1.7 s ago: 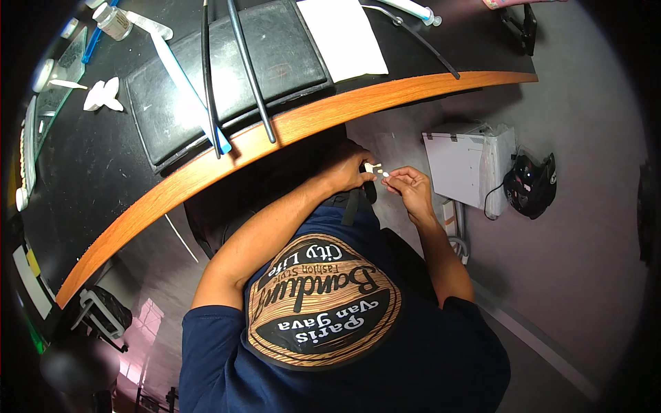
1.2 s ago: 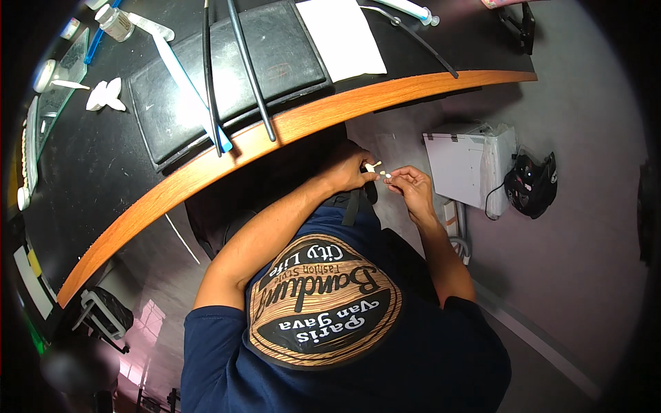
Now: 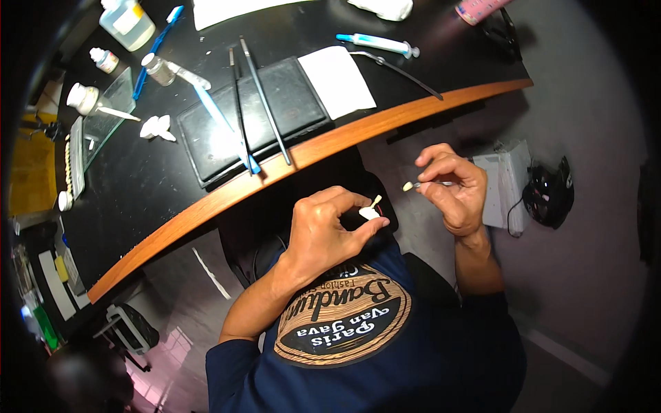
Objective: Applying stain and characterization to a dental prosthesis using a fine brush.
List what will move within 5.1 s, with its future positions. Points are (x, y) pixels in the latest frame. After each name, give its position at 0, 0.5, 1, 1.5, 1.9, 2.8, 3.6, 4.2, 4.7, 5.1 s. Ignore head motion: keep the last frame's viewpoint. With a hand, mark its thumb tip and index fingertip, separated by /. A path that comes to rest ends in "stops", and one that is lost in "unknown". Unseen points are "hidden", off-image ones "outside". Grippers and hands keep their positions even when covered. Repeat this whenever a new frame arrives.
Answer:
small white dental model with tooth crown: (370, 211) (382, 217) (387, 221) (373, 233) (234, 218) (190, 172) (191, 170) (188, 179) (194, 181) (194, 183)
tooth shade guide tab: (419, 185) (410, 207) (421, 211) (407, 104) hidden hidden hidden hidden hidden hidden
fine black brush: (239, 110) (239, 110) (239, 110) (239, 110) (239, 110) (244, 111) (263, 86) (216, 164) (220, 153) (226, 149)
left hand: (381, 218)/(368, 204) (394, 225)/(380, 209) (399, 228)/(385, 213) (384, 238)/(368, 219) (264, 221)/(220, 205) (214, 167)/(167, 164) (217, 163)/(169, 160) (215, 173)/(163, 163) (223, 179)/(168, 166) (222, 182)/(167, 168)
right hand: (425, 185)/(422, 176) (416, 202)/(423, 191) (429, 204)/(434, 198) (416, 109)/(419, 102) (337, 73)/(334, 66) (272, 79)/(254, 85) (250, 107)/(234, 95) (224, 147)/(219, 131) (228, 140)/(228, 133) (232, 138)/(234, 134)

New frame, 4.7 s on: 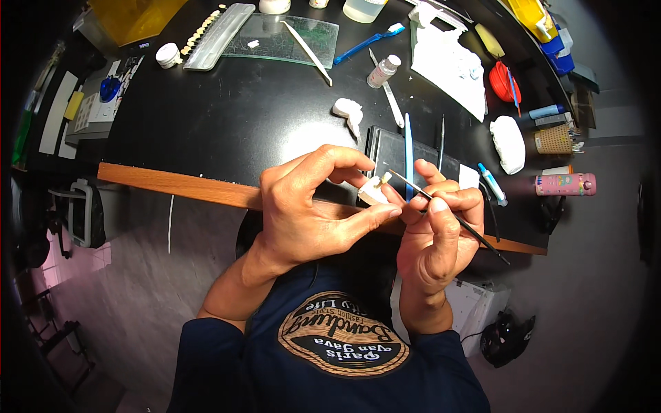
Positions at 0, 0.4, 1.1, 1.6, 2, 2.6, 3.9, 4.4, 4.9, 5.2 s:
small white dental model with tooth crown: (373, 191) (373, 192) (373, 193) (373, 193) (373, 193) (371, 194) (371, 192) (361, 177) stops
fine black brush: (450, 213) (451, 211) (451, 211) (452, 211) (451, 214) (451, 215) (492, 213) (427, 172) (420, 170) (416, 168)
left hand: (391, 208)/(366, 161) (391, 210)/(366, 163) (392, 205)/(369, 165) (392, 206)/(369, 166) (393, 205)/(370, 166) (392, 206)/(369, 166) (388, 207)/(364, 166) (377, 189)/(352, 162) (373, 188)/(351, 166) (372, 188)/(350, 166)
right hand: (436, 197)/(441, 195) (435, 197)/(439, 196) (437, 195)/(443, 195) (436, 196)/(443, 196) (438, 197)/(444, 195) (435, 199)/(440, 198) (471, 189)/(482, 183) (433, 159)/(428, 147) (433, 162)/(421, 143) (440, 167)/(426, 146)

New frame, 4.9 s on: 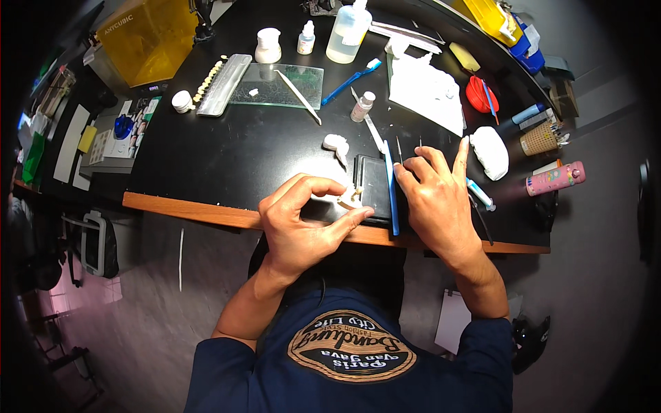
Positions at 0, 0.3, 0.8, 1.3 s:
small white dental model with tooth crown: (349, 199) (348, 200) (289, 173) (289, 150)
left hand: (362, 206)/(340, 189) (361, 206)/(340, 189) (303, 181)/(288, 159) (308, 154)/(282, 140)
right hand: (415, 179)/(403, 164) (421, 182)/(406, 165) (468, 200)/(468, 189) (463, 216)/(455, 205)

